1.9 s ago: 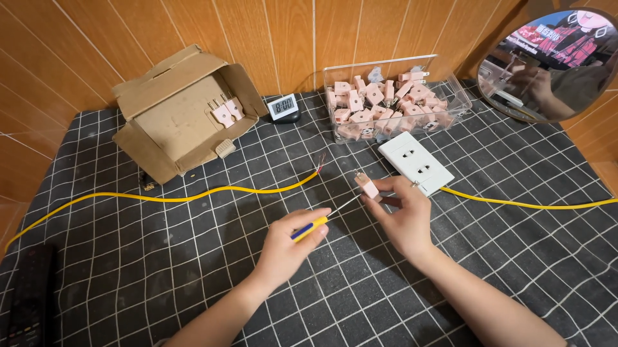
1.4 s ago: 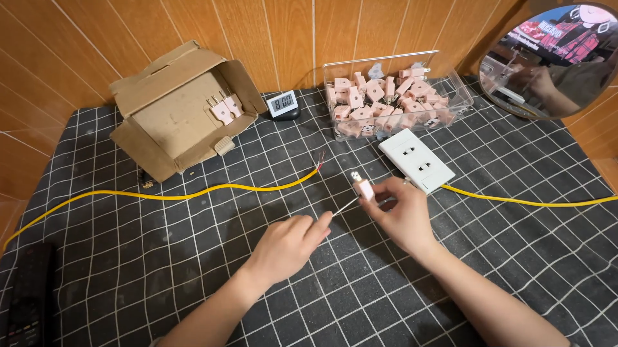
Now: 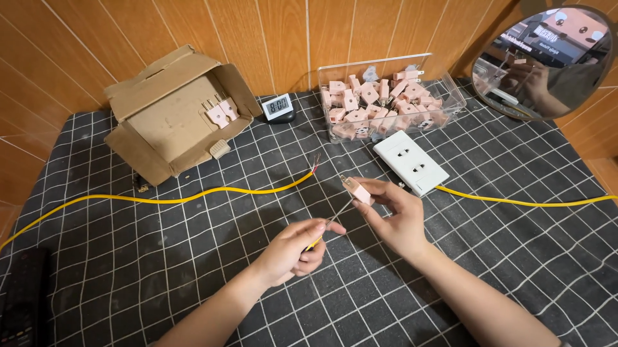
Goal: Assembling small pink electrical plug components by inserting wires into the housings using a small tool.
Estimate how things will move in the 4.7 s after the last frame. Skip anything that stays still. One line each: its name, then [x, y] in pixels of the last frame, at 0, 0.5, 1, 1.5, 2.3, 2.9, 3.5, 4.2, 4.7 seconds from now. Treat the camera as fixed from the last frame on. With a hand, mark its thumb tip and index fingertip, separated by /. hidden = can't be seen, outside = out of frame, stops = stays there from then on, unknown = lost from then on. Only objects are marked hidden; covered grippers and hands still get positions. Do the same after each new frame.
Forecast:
yellow and blue screwdriver: [322, 234] [319, 227] [316, 230] [315, 221] [316, 221] [317, 224] [319, 225] [315, 224] [312, 217]
pink two-pin plug: [359, 192] [350, 197] [354, 194] [347, 193] [348, 197] [348, 203] [347, 198] [346, 195] [354, 188]
left hand: [321, 223]/[341, 227] [319, 236]/[325, 221] [319, 222]/[337, 230] [313, 227]/[319, 214] [315, 228]/[319, 217] [314, 233]/[321, 221] [318, 230]/[326, 227] [318, 227]/[327, 227] [307, 218]/[314, 206]
right hand: [350, 203]/[357, 188] [352, 209]/[354, 201] [350, 204]/[359, 187] [350, 205]/[352, 191] [350, 207]/[353, 193] [350, 212]/[351, 199] [347, 212]/[346, 195] [347, 209]/[350, 188] [354, 202]/[359, 184]

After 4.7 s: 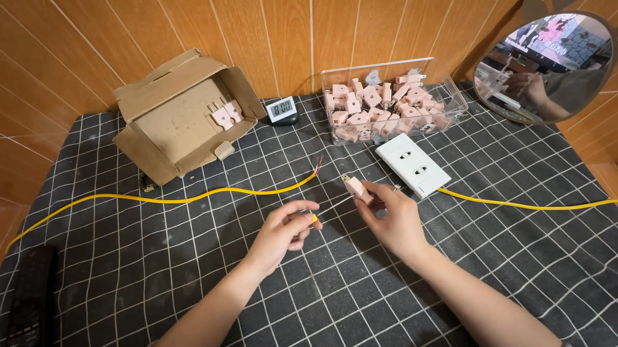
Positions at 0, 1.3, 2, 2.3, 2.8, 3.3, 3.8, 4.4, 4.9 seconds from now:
yellow and blue screwdriver: [316, 218] [308, 223] [308, 223] [308, 223] [308, 223] [308, 223] [308, 223] [296, 227] [301, 217]
pink two-pin plug: [358, 189] [212, 123] [209, 125] stops
pink plug housing: hidden hidden hidden hidden hidden hidden [368, 139] [374, 200] [370, 204]
left hand: [311, 218]/[318, 206] [210, 129]/[206, 117] [205, 132]/[195, 113] [236, 131]/[238, 119] [365, 115]/[344, 121] [363, 135]/[340, 127] [370, 159]/[368, 150] [296, 238]/[311, 214] [302, 227]/[302, 211]
right hand: [358, 203]/[363, 186] [336, 229]/[333, 220] [333, 235]/[330, 230] [333, 235]/[330, 230] [334, 236]/[332, 233] [334, 237]/[331, 232] [374, 186]/[339, 195] [386, 176]/[362, 180] [374, 175]/[349, 188]

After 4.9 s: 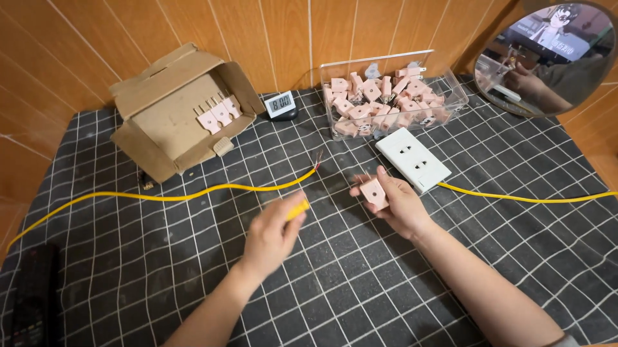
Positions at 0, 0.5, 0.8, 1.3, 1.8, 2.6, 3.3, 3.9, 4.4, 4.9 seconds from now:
yellow and blue screwdriver: [305, 205] [319, 219] [316, 215] [321, 217] [326, 221] [330, 210] [321, 215] stops
left hand: [305, 215]/[307, 198] [312, 220]/[321, 212] [303, 220]/[320, 211] [295, 225]/[325, 212] [318, 218]/[331, 218] [323, 226]/[324, 196] [306, 210]/[318, 213] [319, 217]/[321, 204] [315, 218]/[321, 197] [313, 216]/[318, 205]
right hand: [379, 165]/[353, 178] [372, 175]/[346, 188] [373, 175]/[351, 196] [374, 173]/[350, 194] [382, 185]/[359, 193] [389, 174]/[364, 185] [380, 182]/[356, 192] [376, 184]/[354, 190] [380, 180]/[359, 186] [376, 181]/[354, 189]

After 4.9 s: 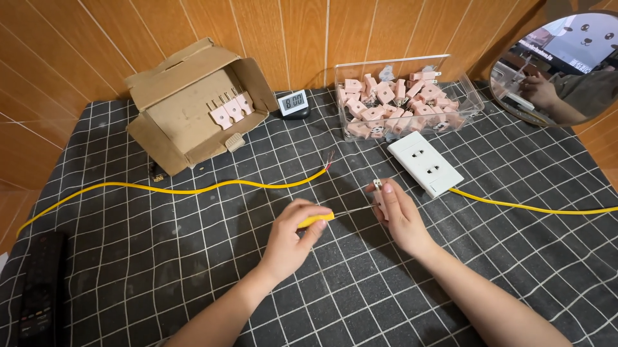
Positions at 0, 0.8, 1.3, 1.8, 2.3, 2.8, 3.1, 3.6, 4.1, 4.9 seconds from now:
yellow and blue screwdriver: [330, 216] [331, 216] [329, 216] [327, 215] [330, 215] [323, 212] [325, 218] [322, 214] [315, 207] [319, 210]
pink plug housing: [380, 200] [380, 200] [377, 199] [375, 200] [380, 203] [375, 189] [371, 190] [369, 191] [369, 185] [365, 191]
left hand: [323, 220]/[329, 209] [325, 224]/[329, 207] [326, 223]/[328, 203] [320, 215]/[325, 209] [326, 219]/[330, 205] [319, 216]/[325, 210] [321, 220]/[327, 213] [317, 216]/[322, 208] [312, 214]/[317, 201] [311, 220]/[323, 215]
right hand: [388, 185]/[365, 193] [386, 185]/[365, 193] [382, 185]/[363, 194] [375, 190]/[361, 196] [390, 182]/[361, 195] [371, 185]/[366, 181] [368, 188]/[364, 179] [365, 191]/[363, 180] [377, 181]/[366, 172] [373, 190]/[360, 174]

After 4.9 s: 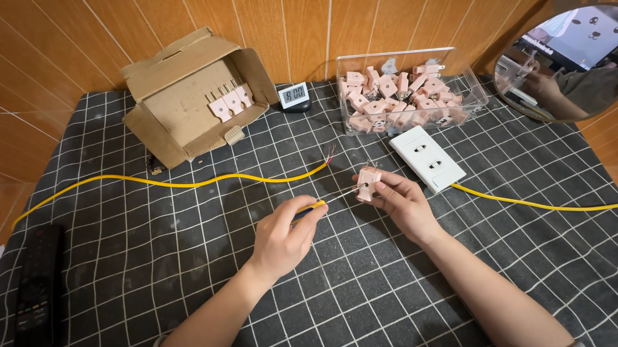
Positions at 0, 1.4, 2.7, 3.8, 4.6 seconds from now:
pink plug housing: [367, 184] [368, 191] [371, 189] [361, 198] [361, 198]
left hand: [313, 213]/[325, 208] [304, 199]/[310, 198] [299, 197]/[310, 201] [298, 195]/[307, 196] [299, 195]/[308, 194]
right hand: [376, 183]/[363, 167] [359, 202]/[363, 176] [362, 192]/[372, 176] [379, 192]/[388, 154] [354, 215]/[348, 198]

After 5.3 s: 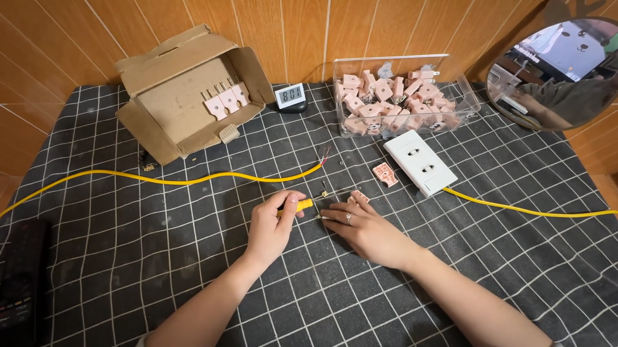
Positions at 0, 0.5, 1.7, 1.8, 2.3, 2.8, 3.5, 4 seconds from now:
metal plug prong: [323, 217] [338, 227] [367, 185] [366, 185] [366, 188] [365, 189] stops
left hand: [296, 197]/[304, 196] [294, 196]/[304, 196] [307, 205]/[309, 194] [307, 205]/[310, 194] [306, 213]/[317, 215] [311, 211]/[312, 197] [296, 202]/[310, 203] [295, 200]/[305, 209]
right hand: [339, 235]/[325, 226] [340, 232]/[337, 225] [369, 186]/[365, 182] [369, 186]/[364, 182] [369, 190]/[363, 186] [365, 192]/[363, 187] stops

